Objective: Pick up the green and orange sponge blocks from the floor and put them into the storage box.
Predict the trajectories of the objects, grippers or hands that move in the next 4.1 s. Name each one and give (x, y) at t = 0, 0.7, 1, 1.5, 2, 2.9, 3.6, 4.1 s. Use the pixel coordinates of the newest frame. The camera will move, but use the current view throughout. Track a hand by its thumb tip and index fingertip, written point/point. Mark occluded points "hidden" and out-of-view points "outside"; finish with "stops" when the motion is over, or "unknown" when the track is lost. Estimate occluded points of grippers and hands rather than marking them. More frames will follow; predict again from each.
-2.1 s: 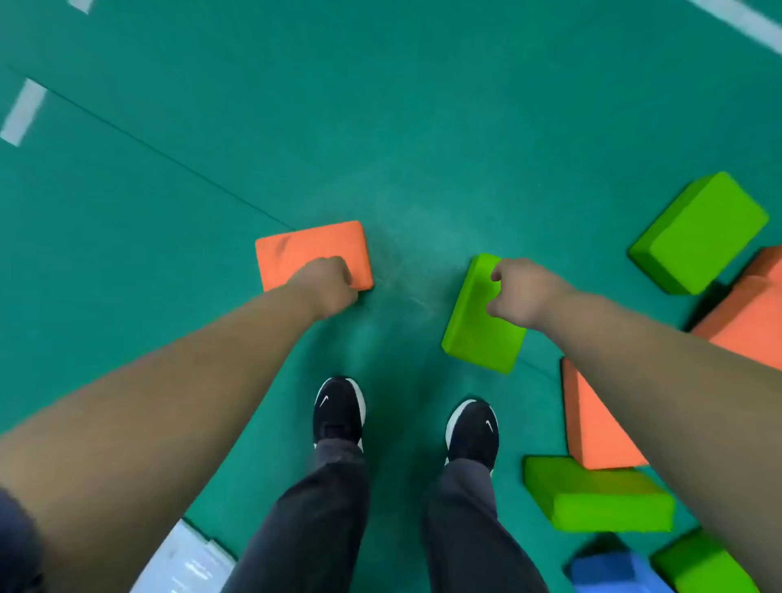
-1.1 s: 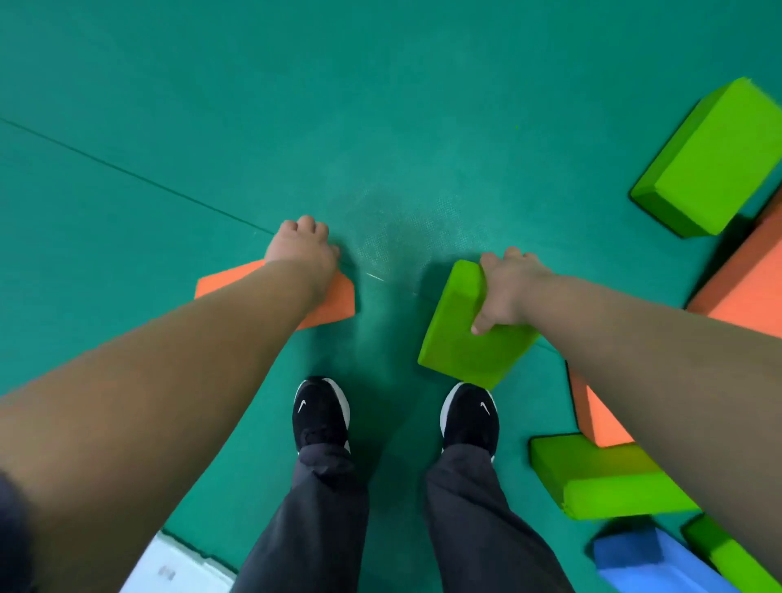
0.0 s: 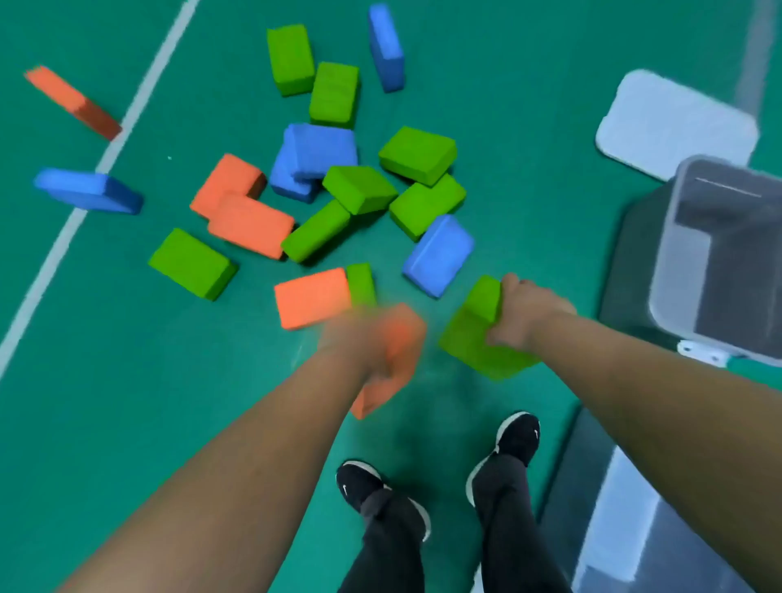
orange sponge block: (391, 357) (697, 281) (742, 272) (687, 214) stops
green sponge block: (489, 330) (756, 335) (757, 333) (738, 254) stops
green sponge block: (360, 285) (360, 285) (360, 285) (360, 285) (360, 285) (360, 285) (370, 284) (406, 262)
blue sponge block: (439, 254) (439, 254) (439, 254) (439, 254) (439, 254) (439, 254) (431, 273) (470, 255)
left hand: (386, 367)/(374, 320) outside/(781, 238) outside (660, 183)/(654, 180) (578, 165)/(565, 169) (405, 264)/(395, 255) (372, 291)/(352, 266) (411, 266)/(398, 233)
right hand: (488, 338)/(508, 297) outside outside (743, 213)/(735, 235) (670, 162)/(673, 170) (454, 229)/(454, 226) (431, 260)/(419, 243) (471, 248)/(467, 229)

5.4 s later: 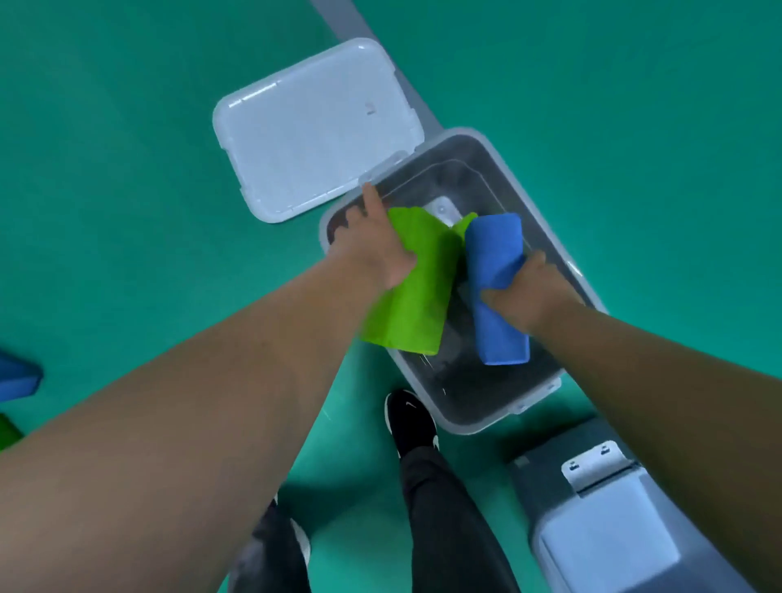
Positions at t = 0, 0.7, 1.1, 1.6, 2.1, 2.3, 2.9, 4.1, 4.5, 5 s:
green sponge block: (415, 281) (401, 301) stops
blue sponge block: (497, 289) (456, 354) stops
green sponge block: (102, 536) (102, 536) (102, 536) (102, 536) (102, 536) (91, 540) (110, 525) (272, 316) (410, 236) (395, 225)
green sponge block: (120, 439) (120, 439) (120, 439) (120, 439) (119, 443) (132, 433) (124, 440) (376, 279) (512, 244) (491, 248)
left hand: (409, 258)/(360, 188) (304, 335)/(302, 325) (179, 432)/(182, 431) (73, 562)/(72, 579) (77, 540)/(53, 531) (77, 537)/(29, 538) (85, 544)/(48, 538) (268, 313)/(230, 278) (396, 228)/(362, 189) (327, 318)/(319, 294)
right hand: (482, 292)/(523, 268) (374, 313)/(387, 298) (215, 359)/(225, 345) (74, 490)/(84, 476) (89, 472)/(101, 423) (111, 469)/(114, 415) (106, 476)/(97, 417) (348, 314)/(398, 277) (494, 301)/(541, 268) (390, 325)/(406, 333)

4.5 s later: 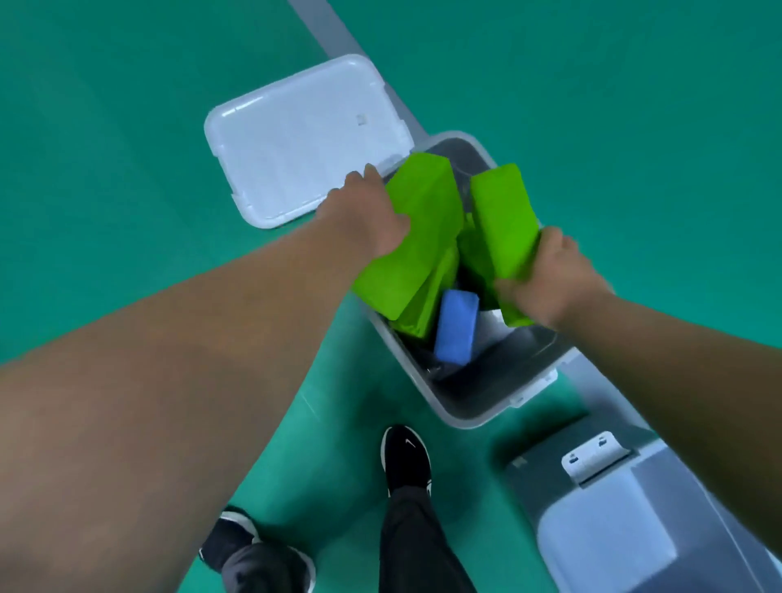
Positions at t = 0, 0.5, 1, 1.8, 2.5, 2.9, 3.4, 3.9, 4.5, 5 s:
green sponge block: (409, 232) (390, 215) stops
green sponge block: (179, 489) (179, 489) (179, 489) (179, 489) (167, 487) (108, 507) (119, 480) (138, 388) (408, 345) (544, 325)
green sponge block: outside outside outside outside outside outside (127, 531) (89, 472) (275, 376) (429, 304)
left hand: (401, 217)/(367, 181) (330, 310)/(321, 288) (131, 440)/(133, 441) outside (136, 564)/(145, 562) outside (83, 579)/(48, 588) (31, 457)/outside (294, 345)/(250, 313) (472, 267)/(418, 219)
right hand: (497, 286)/(540, 255) (394, 316)/(410, 325) (194, 373)/(212, 380) (45, 552)/(37, 553) (140, 533)/(122, 496) (83, 548)/(64, 509) (87, 523)/(74, 481) (76, 426)/(104, 366) (368, 335)/(430, 319) (536, 308)/(591, 308)

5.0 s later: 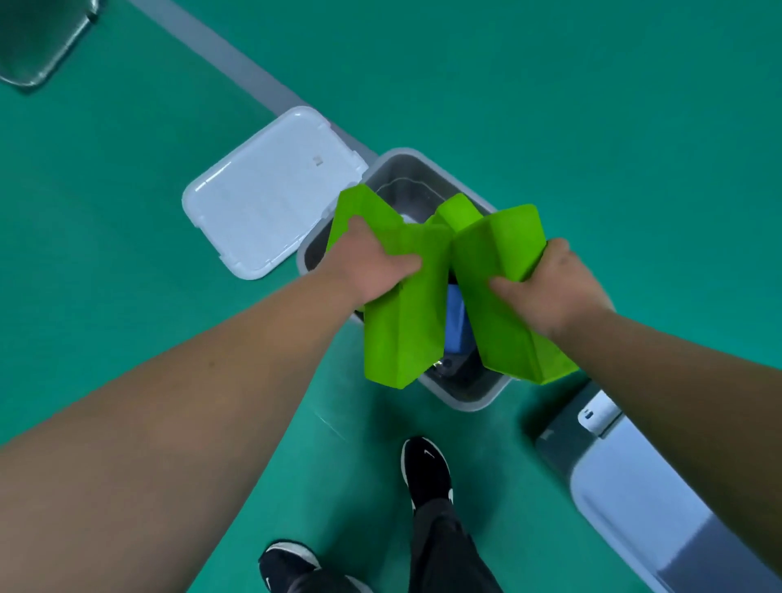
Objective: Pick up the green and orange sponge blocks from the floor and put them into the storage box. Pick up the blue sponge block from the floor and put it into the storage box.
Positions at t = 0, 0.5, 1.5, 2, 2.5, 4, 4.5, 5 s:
green sponge block: (511, 293) (454, 319) hidden hidden hidden hidden (474, 346) (474, 346)
green sponge block: (407, 303) (400, 258) hidden hidden hidden hidden (398, 310) (398, 310)
blue sponge block: outside outside outside outside outside (68, 592) (246, 394) (457, 181)
blue sponge block: outside outside outside outside outside outside (198, 398) (318, 179)
left hand: (423, 259)/(372, 231) (380, 310)/(366, 305) outside outside outside outside (182, 426)/(147, 426) (309, 196)/(271, 187)
right hand: (489, 279)/(540, 266) (463, 319)/(498, 296) (66, 576)/(81, 562) outside outside outside/(73, 540) (221, 394)/(269, 341) (429, 195)/(502, 156)

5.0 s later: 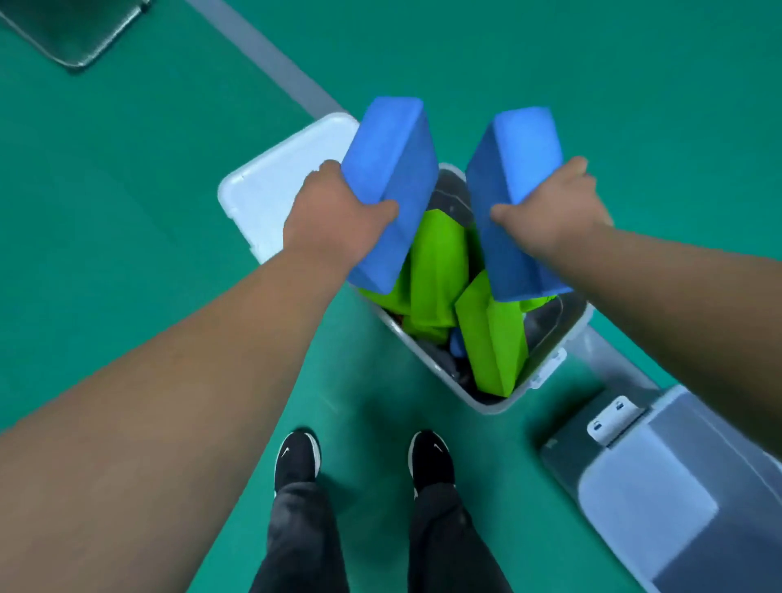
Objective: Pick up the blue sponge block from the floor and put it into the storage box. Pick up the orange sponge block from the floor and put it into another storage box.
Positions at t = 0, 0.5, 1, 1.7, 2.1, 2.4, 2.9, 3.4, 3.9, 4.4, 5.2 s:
blue sponge block: (522, 204) (496, 257) (497, 264) (498, 280) (433, 278) hidden hidden hidden hidden hidden hidden
blue sponge block: (391, 190) (407, 238) (417, 241) (414, 244) (414, 244) hidden hidden hidden hidden hidden hidden
left hand: (393, 205)/(352, 194) (387, 248)/(363, 250) (416, 249)/(380, 247) (378, 284)/(365, 297) (240, 391)/(246, 397) (138, 573)/(151, 580) outside outside outside outside outside
right hand: (493, 214)/(559, 186) (486, 304)/(514, 253) (483, 287)/(520, 266) (462, 262)/(477, 241) (267, 340)/(279, 307) (152, 510)/(159, 472) outside outside outside outside outside

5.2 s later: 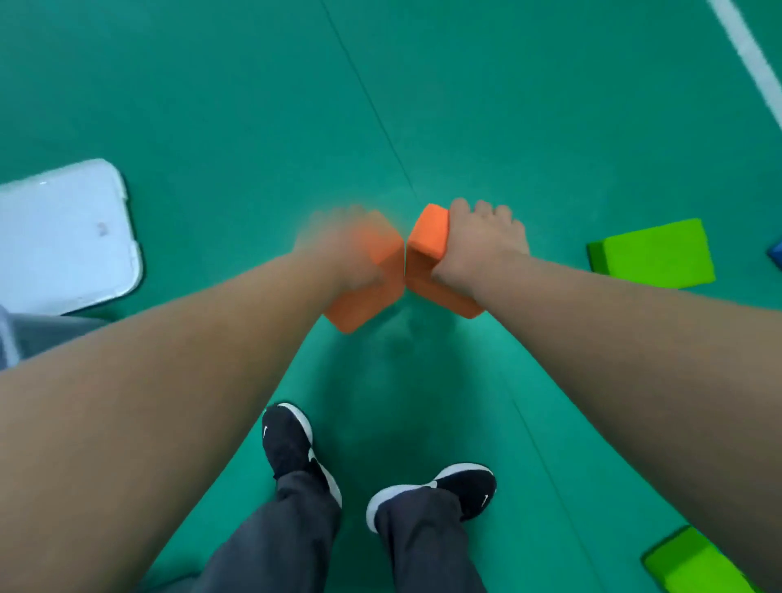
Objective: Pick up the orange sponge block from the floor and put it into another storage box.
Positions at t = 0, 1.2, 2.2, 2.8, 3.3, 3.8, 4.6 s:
orange sponge block: (367, 271) outside outside hidden hidden hidden hidden
orange sponge block: (442, 259) outside (7, 367) (7, 367) hidden hidden hidden
orange sponge block: (703, 363) (703, 363) (703, 363) (703, 363) (703, 363) (703, 363) (678, 373)
left hand: (381, 276)/(354, 227) outside outside (232, 244)/(237, 260) (556, 211)/(534, 222) (746, 257)/(726, 249) (662, 284)/(633, 238)
right hand: (440, 266)/(460, 225) outside outside (313, 239)/(334, 222) (643, 255)/(650, 255) outside (693, 355)/(731, 358)

